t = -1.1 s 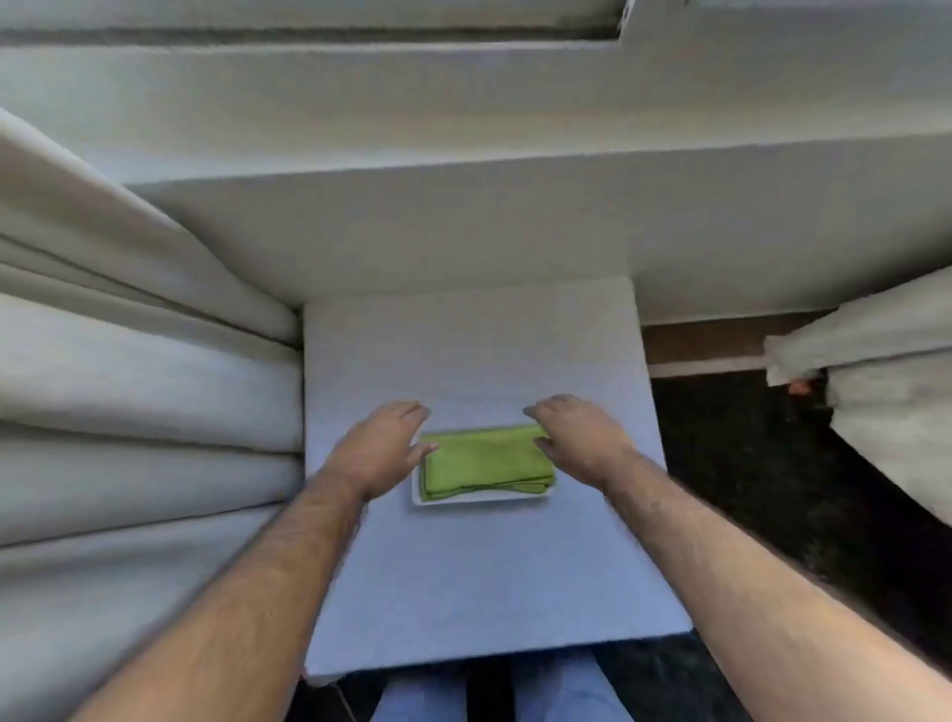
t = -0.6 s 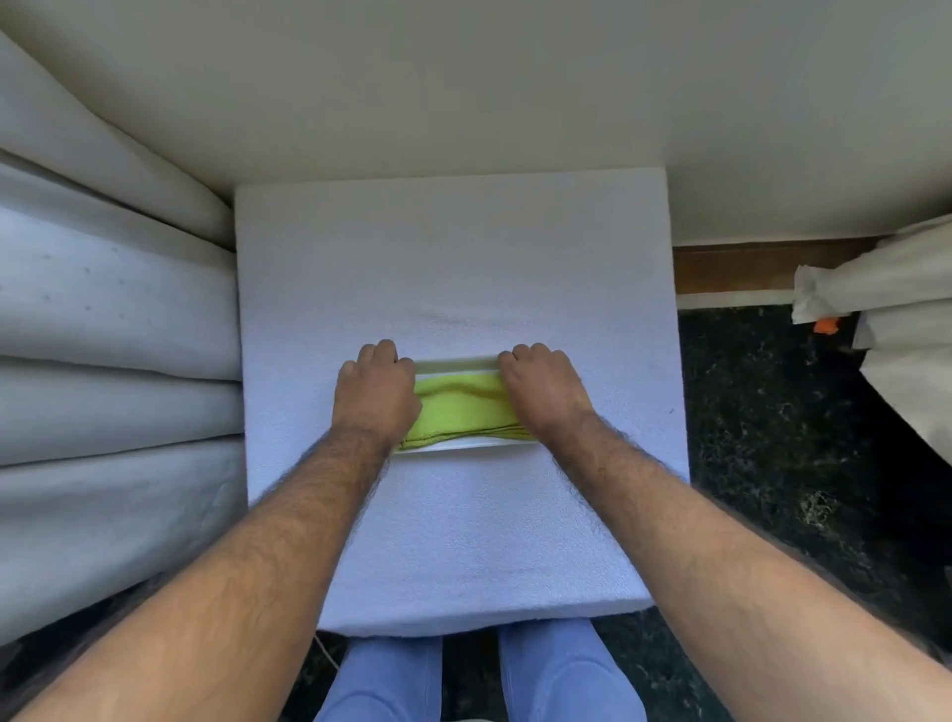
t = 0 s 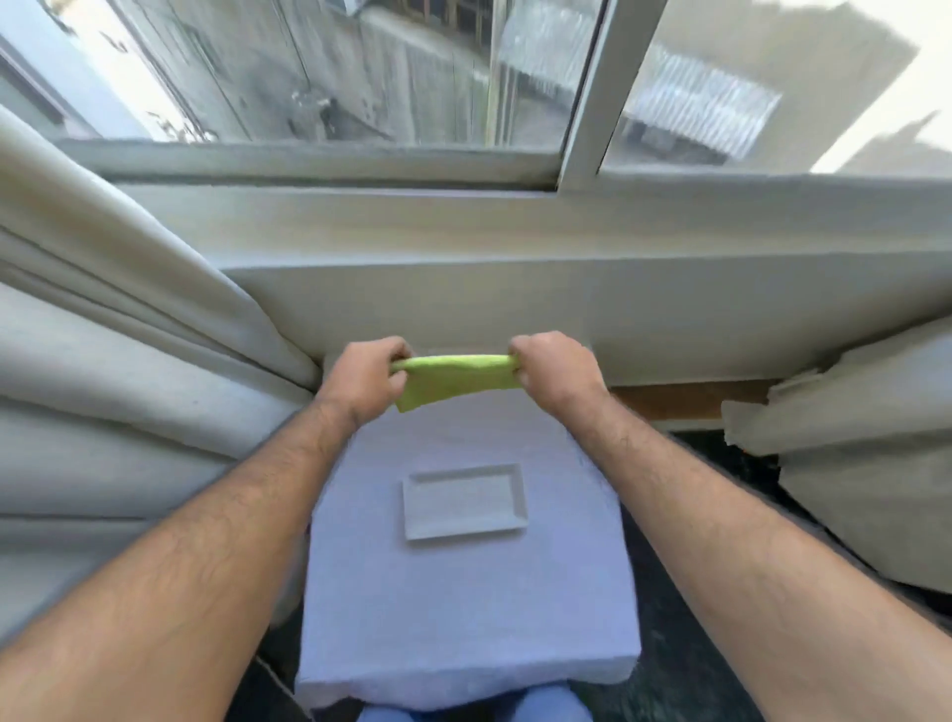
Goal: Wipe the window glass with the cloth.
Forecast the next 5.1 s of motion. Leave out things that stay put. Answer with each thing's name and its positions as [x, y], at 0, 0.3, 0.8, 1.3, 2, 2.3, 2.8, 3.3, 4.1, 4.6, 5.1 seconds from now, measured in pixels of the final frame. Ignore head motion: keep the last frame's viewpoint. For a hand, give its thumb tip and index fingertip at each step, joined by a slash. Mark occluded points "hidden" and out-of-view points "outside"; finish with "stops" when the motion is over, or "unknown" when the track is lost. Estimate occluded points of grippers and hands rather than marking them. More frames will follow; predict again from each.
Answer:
folded green cloth: [458, 378] [451, 135] hidden hidden hidden hidden hidden hidden hidden hidden hidden
left hand: [397, 376]/[406, 366] [337, 118]/[359, 99] unknown
right hand: [531, 366]/[517, 361] [593, 129]/[557, 126] unknown

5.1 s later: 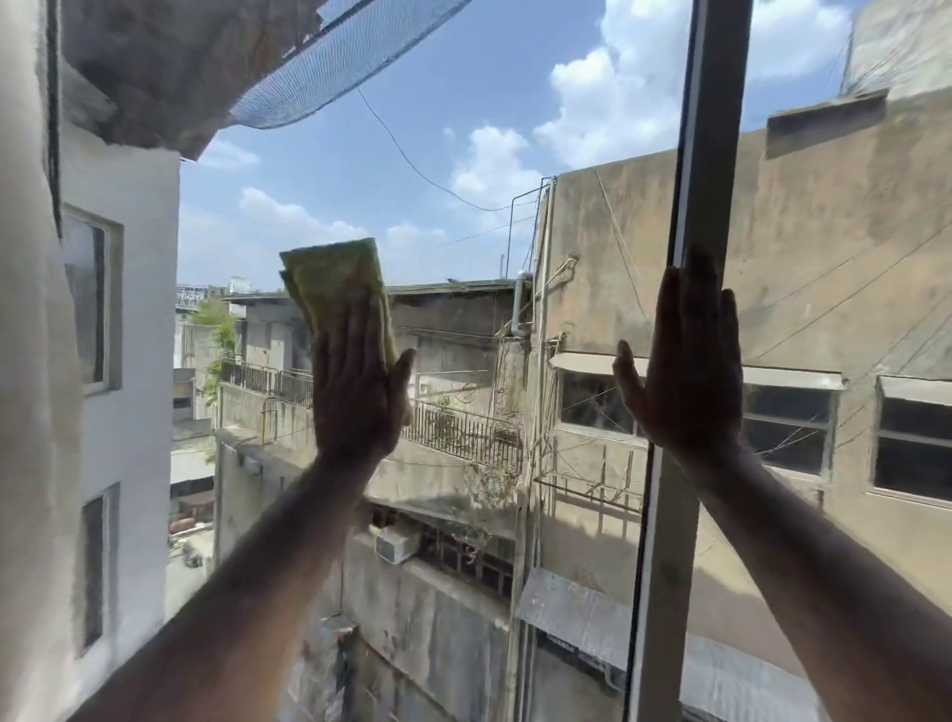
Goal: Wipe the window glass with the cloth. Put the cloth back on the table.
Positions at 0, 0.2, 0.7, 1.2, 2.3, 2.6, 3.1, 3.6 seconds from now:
folded green cloth: [345, 327] [382, 258] [311, 262] [330, 321] [466, 354] [483, 359] [510, 588] outside
left hand: [407, 352]/[370, 302] [457, 266]/[405, 225] [376, 259]/[325, 228] [393, 347]/[360, 295] [447, 299]/[460, 249] [461, 307]/[479, 269] [436, 570]/[430, 563] outside
right hand: [634, 336]/[690, 266] [634, 335]/[691, 268] [625, 334]/[690, 267] [631, 329]/[691, 266] [629, 335]/[685, 270] [595, 352]/[640, 270] [583, 603]/[586, 591] outside

